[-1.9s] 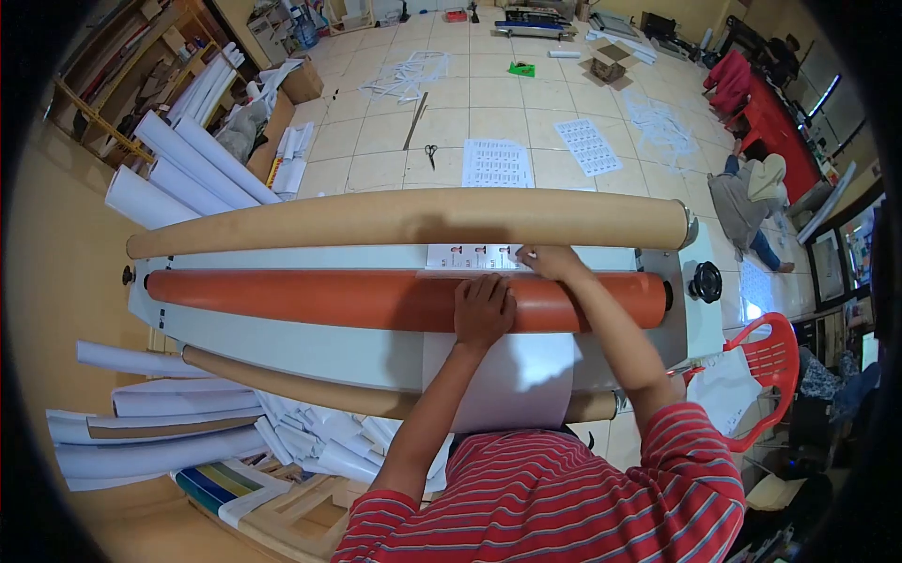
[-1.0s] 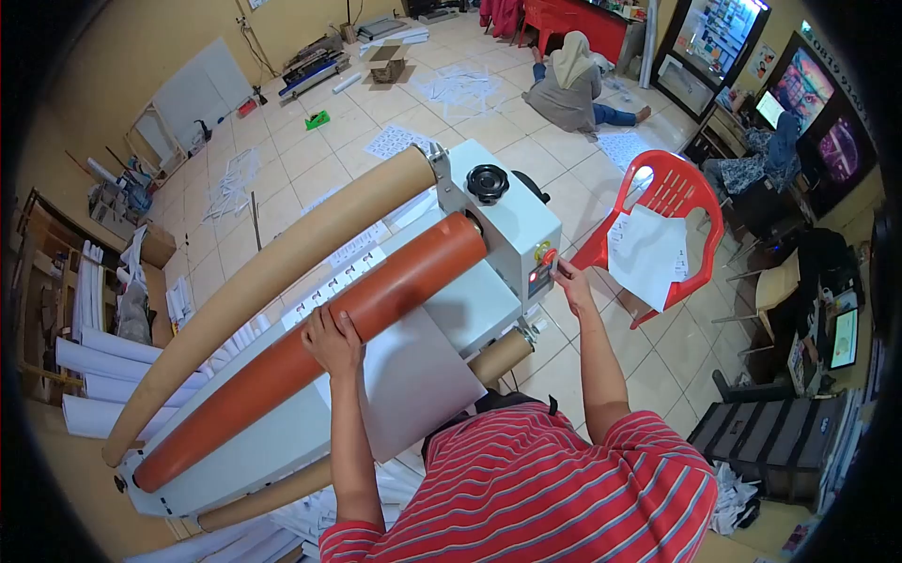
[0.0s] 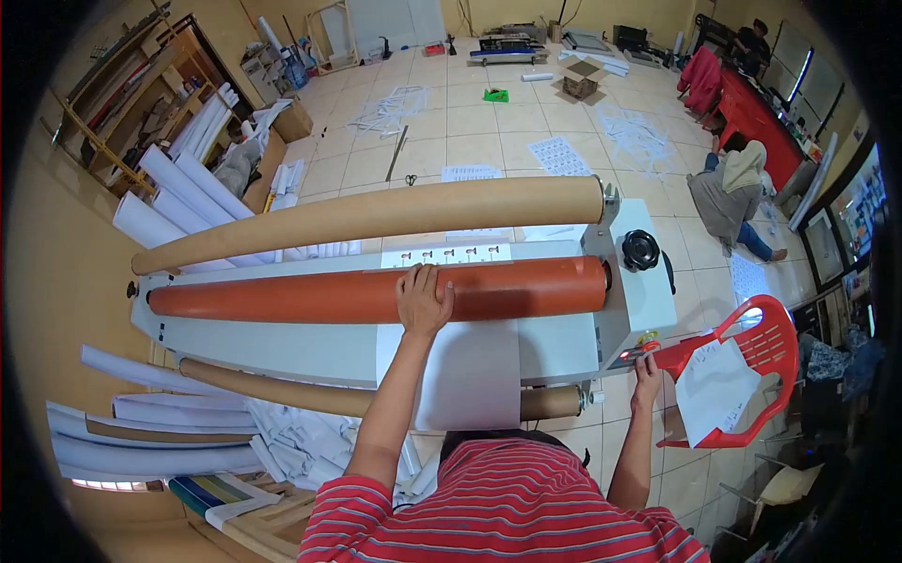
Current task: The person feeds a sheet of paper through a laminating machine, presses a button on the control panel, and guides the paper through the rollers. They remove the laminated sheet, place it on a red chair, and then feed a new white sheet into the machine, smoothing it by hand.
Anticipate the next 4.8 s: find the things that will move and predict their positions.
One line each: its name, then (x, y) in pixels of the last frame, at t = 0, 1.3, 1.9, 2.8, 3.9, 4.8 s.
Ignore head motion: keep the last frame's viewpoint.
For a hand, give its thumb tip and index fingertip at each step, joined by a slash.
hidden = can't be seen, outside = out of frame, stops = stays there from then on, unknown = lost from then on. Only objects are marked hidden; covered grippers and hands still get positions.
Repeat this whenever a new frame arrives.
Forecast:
orange laminator roller: (374, 297) (392, 291) stops
left hand: (449, 283)/(435, 267) (458, 270)/(442, 269) (459, 262)/(440, 269) (460, 258)/(442, 261) (465, 260)/(454, 266) (461, 264)/(458, 270)

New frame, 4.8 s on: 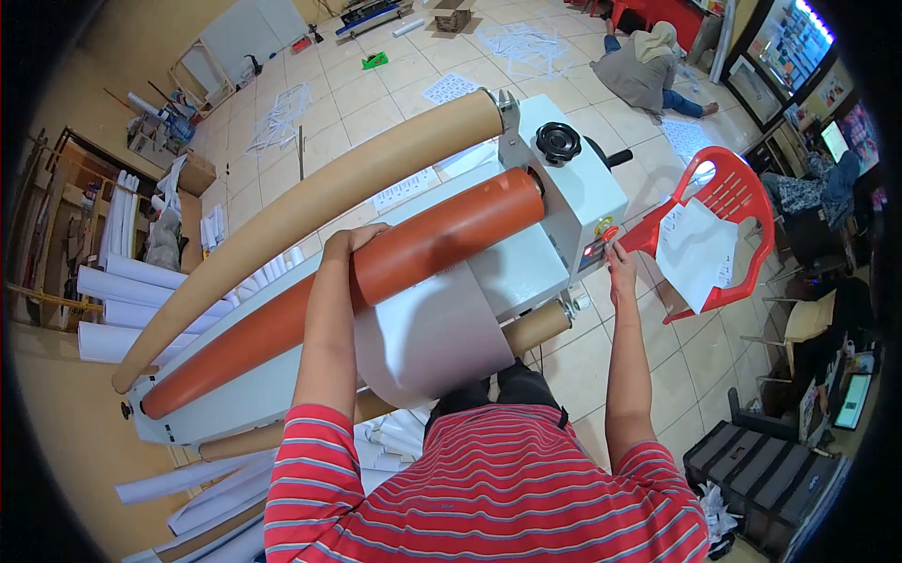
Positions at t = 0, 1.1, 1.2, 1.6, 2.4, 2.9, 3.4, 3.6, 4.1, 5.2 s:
white laminating film sheet: (428, 329) (428, 329) (428, 329) (428, 329) (428, 329) (438, 346) (442, 351) (439, 349) (440, 346) (443, 355)
orange laminator roller: (333, 289) (334, 288) (333, 288) (334, 288) (310, 305) stops
left hand: (388, 231)/(390, 238) (384, 235)/(386, 242) (386, 235)/(387, 242) (387, 231)/(388, 241) (371, 405)/(358, 404) (405, 415)/(406, 418) (421, 441)/(422, 440) (419, 438)/(420, 435) (419, 437)/(419, 435) (412, 453)/(407, 459)
right hand: (606, 245)/(609, 238) (607, 245)/(611, 241) (607, 245)/(611, 242) (605, 246)/(610, 237) (610, 241)/(608, 239) (611, 240)/(613, 233) (607, 243)/(612, 236) (606, 244)/(608, 236) (606, 242)/(610, 235) (526, 393)/(531, 383)

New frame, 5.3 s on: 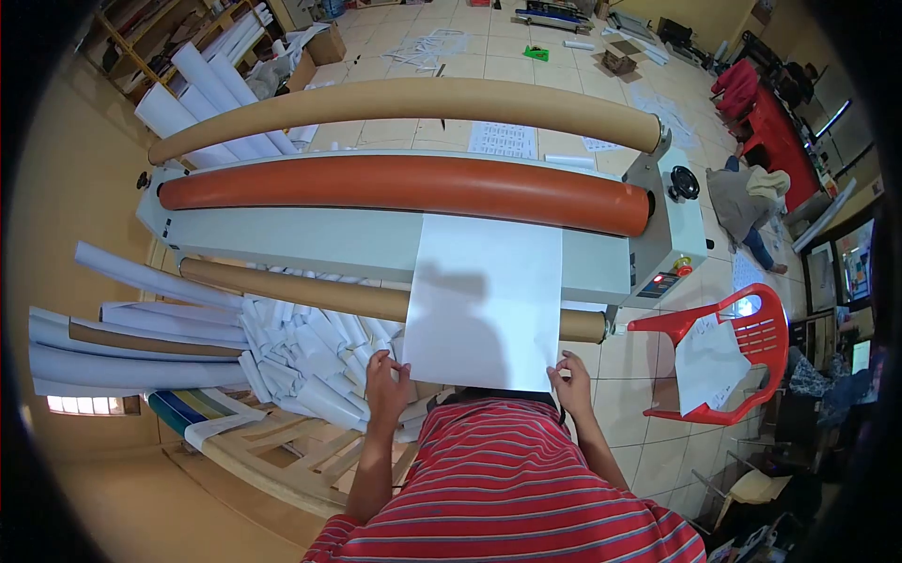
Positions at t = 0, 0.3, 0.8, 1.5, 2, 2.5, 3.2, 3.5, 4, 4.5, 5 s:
white laminating film sheet: (485, 301) (488, 292) (503, 149) (508, 155) stops
left hand: (406, 366)/(397, 368) (386, 335)/(378, 341) (412, 76)/(417, 77) (502, 86)/(484, 77) (512, 87)/(480, 79) stops
right hand: (554, 366)/(560, 363) (589, 338)/(584, 335) (612, 116)/(604, 117) (585, 87)/(596, 93) (490, 232)/(484, 239) (501, 220)/(493, 227) (545, 230)/(538, 238) (545, 231)/(539, 238) (542, 232)/(536, 239) (477, 220)/(472, 225) (481, 222)/(474, 227)

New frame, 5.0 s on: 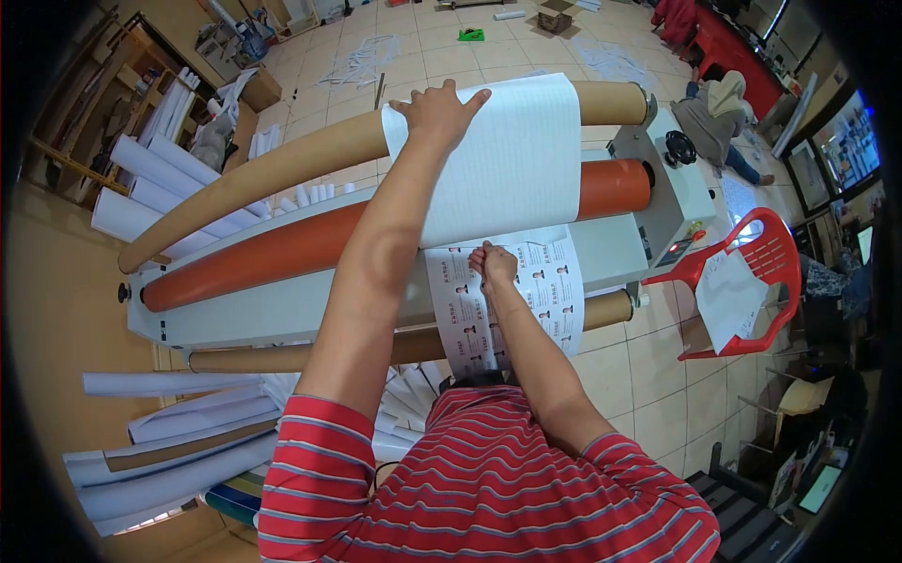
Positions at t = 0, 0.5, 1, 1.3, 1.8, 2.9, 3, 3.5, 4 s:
right hand: (484, 241)/(478, 248) (465, 242)/(462, 248) (465, 242)/(462, 248) (467, 240)/(464, 247) (503, 238)/(497, 243) (490, 238)/(489, 248) (489, 240)/(489, 250) (488, 244)/(487, 254) (466, 242)/(463, 250)

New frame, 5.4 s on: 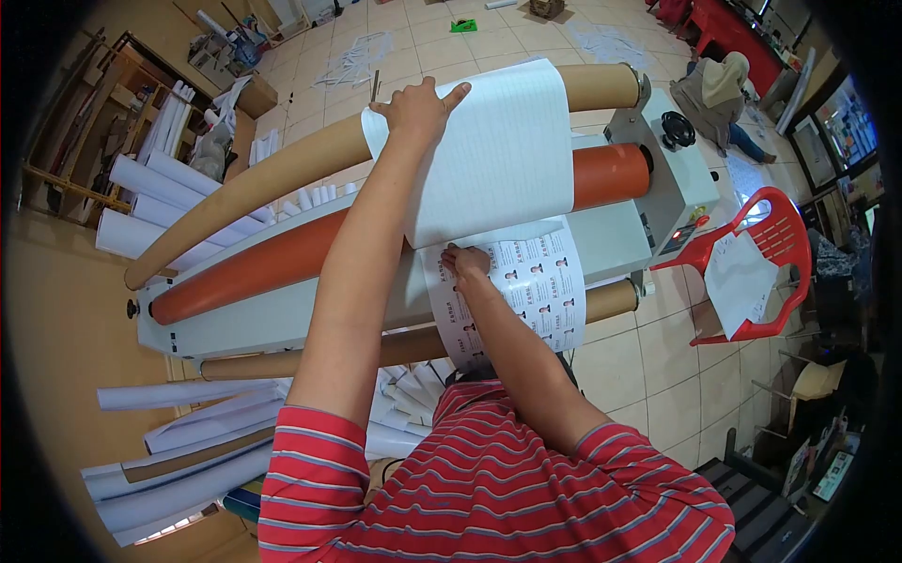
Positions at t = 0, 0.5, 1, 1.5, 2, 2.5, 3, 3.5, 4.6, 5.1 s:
right hand: (450, 245)/(450, 249) (454, 240)/(453, 246) (456, 240)/(456, 249) (455, 240)/(457, 248) (446, 245)/(446, 249) (435, 243)/(436, 249) (438, 243)/(437, 248) (465, 238)/(458, 249) (474, 241)/(472, 249) (455, 245)/(454, 249)

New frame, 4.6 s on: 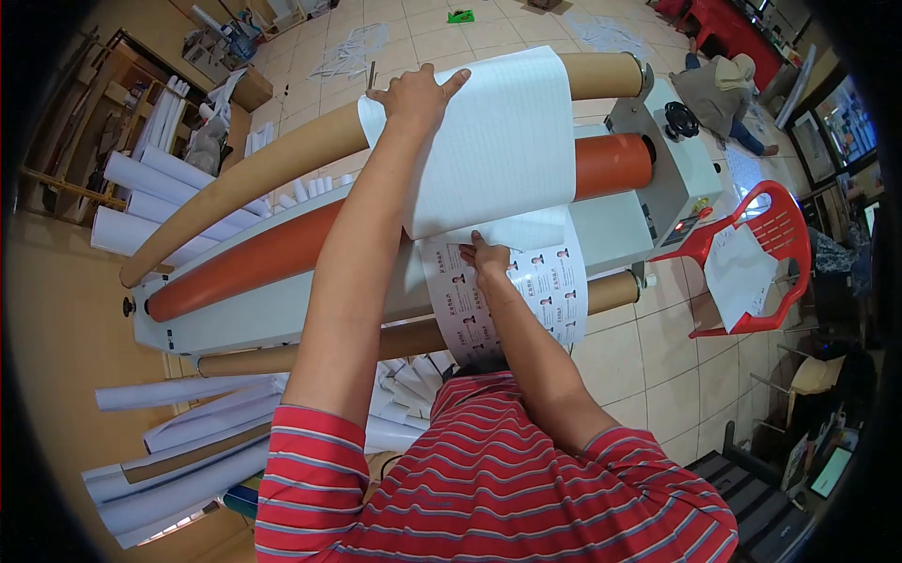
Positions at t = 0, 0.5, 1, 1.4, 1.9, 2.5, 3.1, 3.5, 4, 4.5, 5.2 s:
orange laminator roller: (390, 217) (390, 217) (390, 217) (390, 217) (390, 217) (390, 217) (396, 220) (401, 216) (404, 215) (406, 213) (433, 206)
right hand: (473, 231)/(471, 239) (454, 235)/(453, 240) (450, 237)/(450, 243) (450, 238)/(450, 244) (427, 240)/(430, 241) (432, 239)/(434, 242) (587, 198)/(575, 141) (589, 199)/(576, 142) (590, 199)/(575, 141) (591, 199)/(571, 141) (697, 226)/(703, 216)

